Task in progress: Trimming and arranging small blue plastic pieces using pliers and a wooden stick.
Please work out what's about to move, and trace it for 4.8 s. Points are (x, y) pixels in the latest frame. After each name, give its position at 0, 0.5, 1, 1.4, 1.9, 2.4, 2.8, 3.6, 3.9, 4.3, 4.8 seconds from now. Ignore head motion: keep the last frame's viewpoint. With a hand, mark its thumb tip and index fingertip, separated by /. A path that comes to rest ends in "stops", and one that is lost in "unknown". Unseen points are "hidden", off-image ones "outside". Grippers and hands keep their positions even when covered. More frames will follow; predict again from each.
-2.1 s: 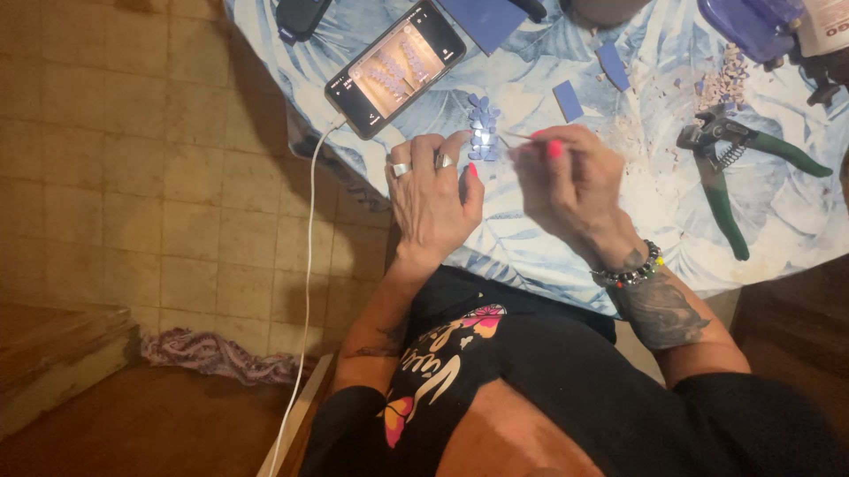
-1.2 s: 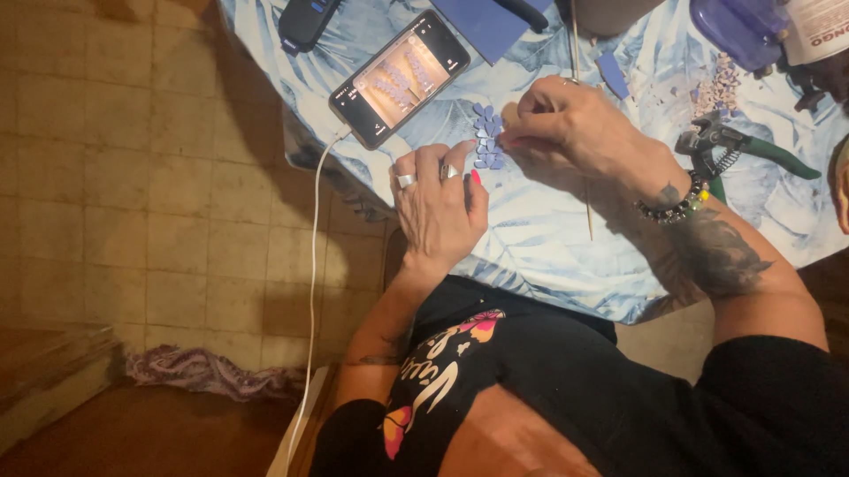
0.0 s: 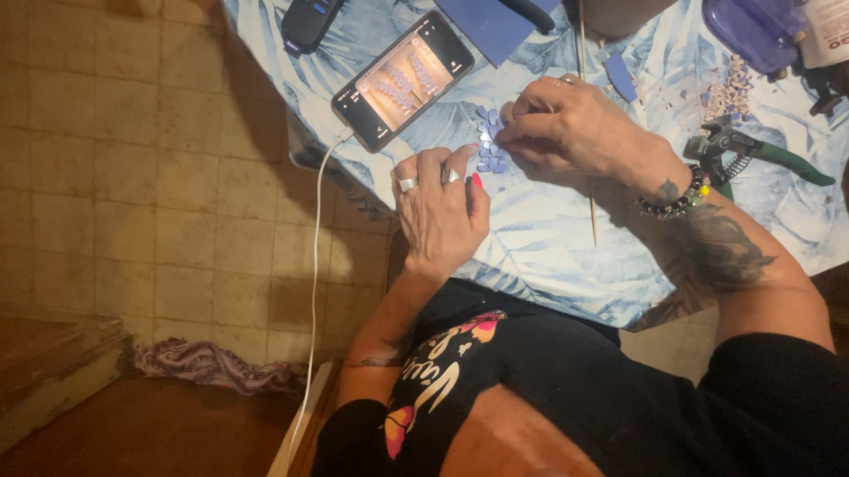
small blue piece: (496, 144) (497, 142) (575, 193) (649, 218) (688, 206) (738, 227) (727, 213) (728, 216) (731, 226) (721, 224) (719, 222)
left hand: (471, 178)/(474, 146) (471, 178)/(473, 146) (560, 204)/(550, 200) (632, 221)/(645, 208) (657, 207)/(676, 195) (722, 213)/(709, 205) (712, 197)/(703, 196) (736, 208)/(712, 219) (739, 214)/(713, 228) (716, 209)/(675, 225) (717, 207)/(691, 229)
right hand: (509, 149)/(502, 137) (512, 148)/(504, 134) (591, 189)/(597, 185) (657, 227)/(670, 214) (703, 213)/(730, 203) (749, 222)/outside (728, 228)/(802, 187) (726, 217)/(729, 212) (728, 223)/(731, 220) (721, 235)/(726, 226) (718, 235)/(726, 217)

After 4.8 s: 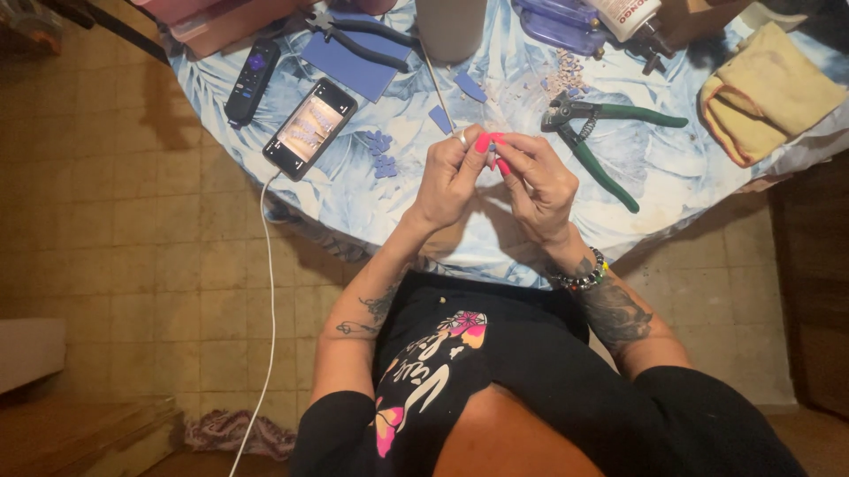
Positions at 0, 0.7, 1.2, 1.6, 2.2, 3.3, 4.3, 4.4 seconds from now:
green-handled cutting pliers: (589, 127) (589, 127) (589, 127) (589, 127) (584, 127) (557, 141) (548, 151) (548, 152)
small blue piece: (492, 150) (493, 149) (493, 150) (490, 150) (476, 137) (480, 125) (494, 134) (495, 135)
left hand: (485, 139)/(494, 166) (490, 135)/(494, 162) (488, 137)/(493, 160) (482, 137)/(488, 162) (471, 133)/(470, 162) (477, 120)/(470, 149) (485, 126)/(477, 150) (488, 129)/(478, 150)
right hand: (501, 161)/(494, 144) (500, 160)/(496, 140) (498, 165)/(496, 141) (499, 165)/(494, 140) (576, 162)/(603, 160) (576, 170)/(563, 142) (570, 174)/(561, 149) (568, 173)/(559, 149)

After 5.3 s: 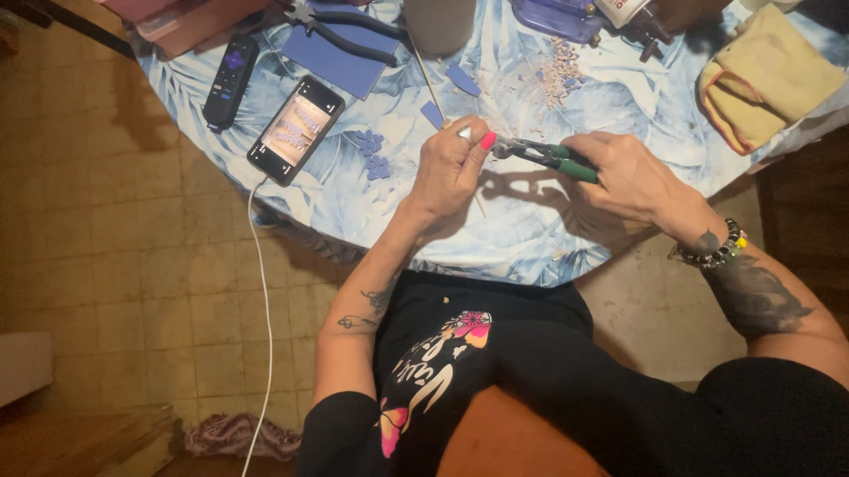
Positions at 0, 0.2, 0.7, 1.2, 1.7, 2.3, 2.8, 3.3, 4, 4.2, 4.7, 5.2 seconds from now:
green-handled cutting pliers: (550, 156) (551, 156) (552, 157) (552, 158) (554, 159) (581, 122) (560, 127) (555, 123) (548, 159) stops
left hand: (487, 133)/(481, 159) (491, 136)/(481, 157) (490, 136)/(484, 161) (494, 139)/(485, 162) (495, 139)/(485, 161) (496, 144)/(488, 175) (495, 151)/(495, 179) (482, 138)/(480, 164) stops
right hand: (572, 180)/(559, 150) (572, 185)/(561, 148) (574, 183)/(562, 155) (577, 183)/(563, 155) (573, 180)/(567, 162) (508, 158)/(527, 132) (500, 158)/(517, 137) (527, 146)/(531, 134) (569, 178)/(555, 147) (570, 176)/(556, 146) (563, 177)/(558, 156) (563, 180)/(556, 155)

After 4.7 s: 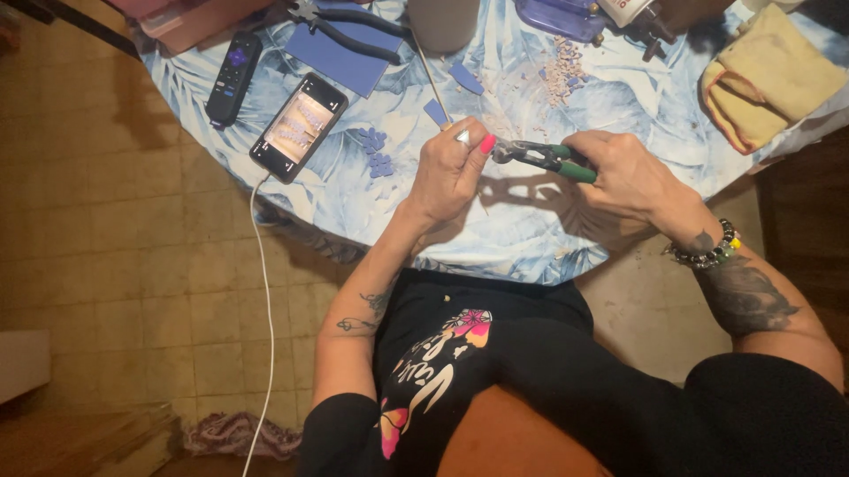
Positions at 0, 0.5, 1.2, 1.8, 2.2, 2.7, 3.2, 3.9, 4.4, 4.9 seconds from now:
green-handled cutting pliers: (550, 156) (551, 157) (548, 160) (548, 163) (547, 163) (549, 164) (546, 168) (554, 171) (582, 125) (583, 124)
small blue piece: (496, 144) (496, 145) (494, 149) (494, 152) (496, 152) (496, 152) (492, 157) (502, 162) (517, 132) (510, 142)
left hand: (489, 139)/(483, 159) (490, 139)/(482, 162) (488, 146)/(482, 165) (488, 152)/(482, 171) (491, 152)/(482, 172) (490, 152)/(482, 172) (486, 158)/(480, 177) (496, 160)/(489, 178) (506, 128)/(498, 155) (499, 135)/(500, 161)
right hand: (566, 175)/(560, 154) (565, 178)/(559, 152) (563, 180)/(557, 152) (560, 180)/(560, 158) (562, 179)/(562, 156) (563, 179)/(561, 161) (558, 180)/(558, 160) (572, 184)/(574, 167) (530, 161)/(540, 142) (509, 149)/(528, 123)

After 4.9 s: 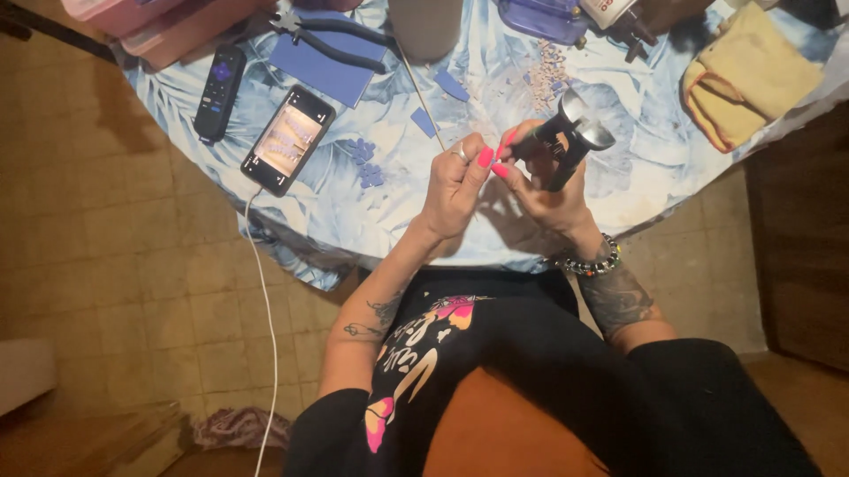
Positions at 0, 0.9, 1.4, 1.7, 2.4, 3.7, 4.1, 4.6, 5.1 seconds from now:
green-handled cutting pliers: (565, 140) (553, 152) (561, 160) (563, 170) (559, 180) (561, 168) stops
small blue piece: (496, 159) (491, 166) (503, 165) (505, 169) (515, 168) (510, 165) (505, 165) stops
left hand: (485, 154)/(487, 177) (485, 161)/(490, 182) (502, 159)/(496, 187) (511, 162)/(506, 190) (513, 160)/(515, 177) (514, 164)/(514, 181) (510, 161)/(510, 182) (493, 157)/(496, 176) (499, 157)/(499, 177)
right hand: (495, 165)/(512, 140) (493, 171)/(506, 151) (500, 173)/(515, 154) (503, 175)/(520, 155) (512, 167)/(530, 155) (507, 166)/(522, 151) stops

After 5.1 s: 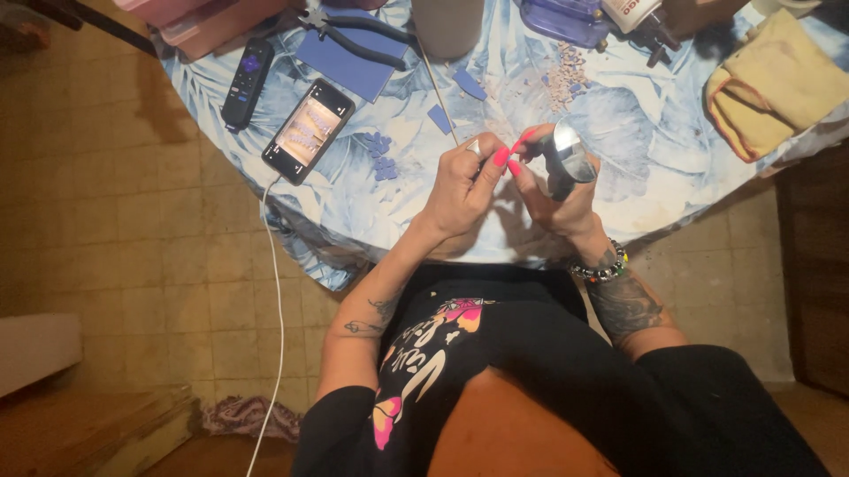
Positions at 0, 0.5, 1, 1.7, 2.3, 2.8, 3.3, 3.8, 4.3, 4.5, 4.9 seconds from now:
green-handled cutting pliers: (566, 159) (566, 155) (547, 158) stops
small blue piece: (511, 156) (510, 155) (494, 145) stops
left hand: (506, 148)/(506, 169) (503, 147)/(505, 167) (487, 138)/(485, 161) (488, 140)/(489, 158) (490, 143)/(490, 160) (490, 145)/(490, 164) (492, 145)/(492, 164) (491, 148)/(489, 167) (488, 145)/(488, 163) stops
right hand: (510, 157)/(527, 144) (516, 161)/(523, 149) (568, 173)/(562, 145) (564, 170)/(560, 152) (563, 174)/(561, 147) (564, 177)/(565, 159) (576, 183)/(563, 159) (570, 183)/(561, 152) (573, 179)/(563, 158) (573, 182)/(562, 158) (577, 186)/(560, 159)

